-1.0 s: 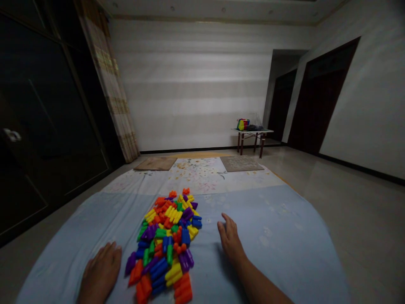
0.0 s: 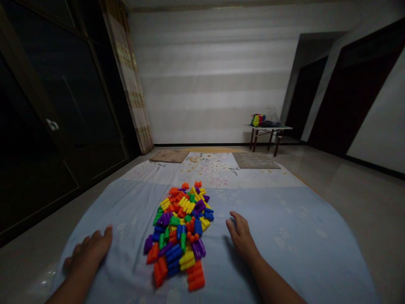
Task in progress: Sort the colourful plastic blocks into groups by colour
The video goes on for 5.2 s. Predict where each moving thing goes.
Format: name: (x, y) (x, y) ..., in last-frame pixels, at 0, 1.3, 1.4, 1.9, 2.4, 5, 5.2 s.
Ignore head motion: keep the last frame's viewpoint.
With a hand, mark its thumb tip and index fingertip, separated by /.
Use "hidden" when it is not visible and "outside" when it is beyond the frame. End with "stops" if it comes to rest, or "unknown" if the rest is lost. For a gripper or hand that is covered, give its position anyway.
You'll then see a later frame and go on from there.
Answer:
yellow plastic block: (204, 224) (204, 224) (204, 224) (201, 214) (197, 205) (235, 194) (232, 191)
purple plastic block: (199, 249) (204, 239) stops
right hand: (229, 222)/(229, 214) (208, 232)/(206, 229) (207, 229)/(204, 227) (197, 212)/(194, 205) (201, 212)/(198, 212) (237, 198)/(236, 194) (233, 194)/(233, 190)

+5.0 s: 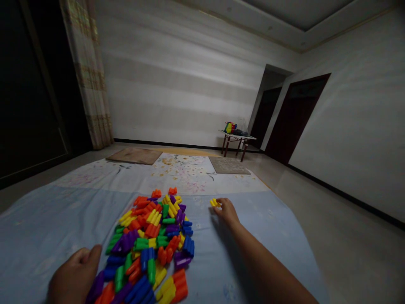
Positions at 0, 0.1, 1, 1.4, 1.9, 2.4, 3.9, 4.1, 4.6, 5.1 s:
yellow plastic block: (215, 203) (211, 199) (205, 200) stops
purple plastic block: (127, 241) (127, 241) (127, 241) (127, 241) (127, 241) (127, 241) (127, 241) (132, 238) (204, 219) (216, 227)
left hand: (98, 247)/(87, 271) (100, 247)/(89, 269) (101, 248)/(89, 270) (101, 249)/(90, 271) (100, 248)/(88, 272) (101, 247)/(100, 257) (128, 235)/(123, 242) (134, 240)/(125, 245) (204, 219)/(197, 219) (217, 229)/(211, 218)
right hand: (216, 207)/(215, 202) (212, 203)/(211, 198) (219, 222)/(217, 219) (230, 230)/(226, 228) (231, 231)/(226, 231) (230, 231)/(226, 232) (231, 233)/(226, 233) (232, 233)/(227, 232) (233, 228)/(228, 228) (235, 224)/(230, 226)

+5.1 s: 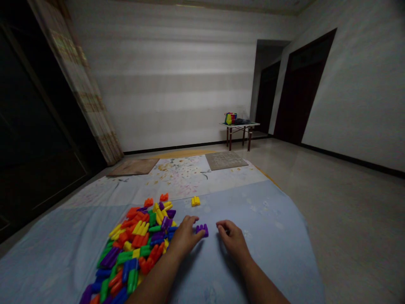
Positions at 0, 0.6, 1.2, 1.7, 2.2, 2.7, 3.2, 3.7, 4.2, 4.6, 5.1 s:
purple plastic block: (201, 230) (199, 221) (201, 226) stops
yellow plastic block: (140, 228) (140, 228) (140, 228) (141, 228) (141, 229) (176, 232) (175, 228) (198, 273) (200, 278) (195, 265) (198, 255)
orange plastic block: (139, 241) (139, 241) (139, 241) (139, 242) (139, 243) (185, 240) (202, 252) (206, 253) (208, 259) (207, 262) (207, 262)
left hand: (203, 232)/(199, 220) (196, 226)/(197, 220) (198, 234)/(199, 226) (147, 223)/(146, 221) (138, 229)/(136, 231) (178, 236)/(175, 235) (176, 232)/(172, 231) (195, 279)/(197, 265) (194, 282)/(197, 269) (189, 268)/(189, 257) (190, 266)/(188, 253)
right hand: (219, 225)/(216, 227) (219, 226)/(216, 228) (219, 228)/(216, 228) (218, 230)/(216, 230) (217, 230)/(215, 231) (206, 239)/(204, 235) (204, 248)/(205, 249) (209, 264)/(203, 253) (210, 272)/(208, 257) (212, 238)/(212, 237) (201, 253)/(200, 247)

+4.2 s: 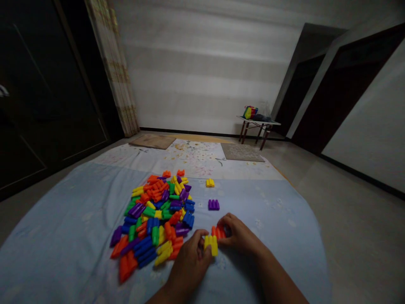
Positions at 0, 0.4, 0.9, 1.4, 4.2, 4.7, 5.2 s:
yellow plastic block: (211, 245) (207, 234) (210, 227) (228, 199) (211, 193) stops
left hand: (208, 246)/(210, 237) (204, 234)/(202, 226) (206, 233)/(202, 223) (218, 254)/(222, 262) (219, 266)/(222, 270) (223, 278)/(226, 277) (224, 284)/(226, 283)
right hand: (220, 243)/(218, 231) (225, 216)/(224, 216) (216, 225)/(214, 221) (232, 197)/(232, 195) unknown

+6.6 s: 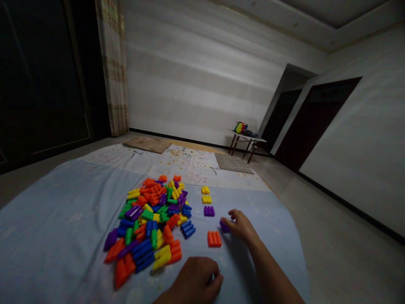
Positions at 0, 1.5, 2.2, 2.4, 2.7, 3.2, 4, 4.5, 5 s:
purple plastic block: (225, 225) (210, 223) stops
orange plastic block: (175, 252) (175, 252) (178, 253) (178, 253) (179, 254) (198, 238) (198, 261) (200, 266) (198, 265)
left hand: (218, 280)/(217, 286) (211, 255)/(211, 266) (203, 243)/(203, 250) (192, 242)/(191, 237) (176, 259)/(182, 248) (197, 247)/(201, 224) (195, 274)/(196, 245) (190, 245)/(191, 241) (188, 248)/(190, 247)
right hand: (224, 219)/(228, 215) (219, 238)/(216, 236) (225, 222)/(225, 228) (225, 222)/(224, 228) (225, 223)/(224, 227) (225, 223)/(225, 228) (225, 222)/(225, 228) (217, 237)/(217, 235) (198, 278)/(200, 256)

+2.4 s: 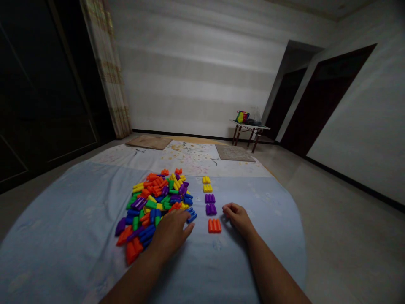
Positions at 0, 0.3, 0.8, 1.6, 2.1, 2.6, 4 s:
orange plastic block: (180, 236) (181, 236) (197, 221) (198, 242) (200, 245) (199, 245) (227, 225)
left hand: (192, 226)/(191, 222) (178, 241)/(184, 232) (196, 229)/(199, 209) (197, 253)/(197, 228) (190, 228)/(191, 225) (188, 231)/(191, 230) (189, 232)/(191, 230)
right hand: (223, 207)/(224, 213) (223, 208)/(223, 212) (224, 208)/(224, 213) (224, 207)/(224, 213) (215, 220)/(216, 219) (198, 255)/(201, 238) (230, 233)/(224, 216)

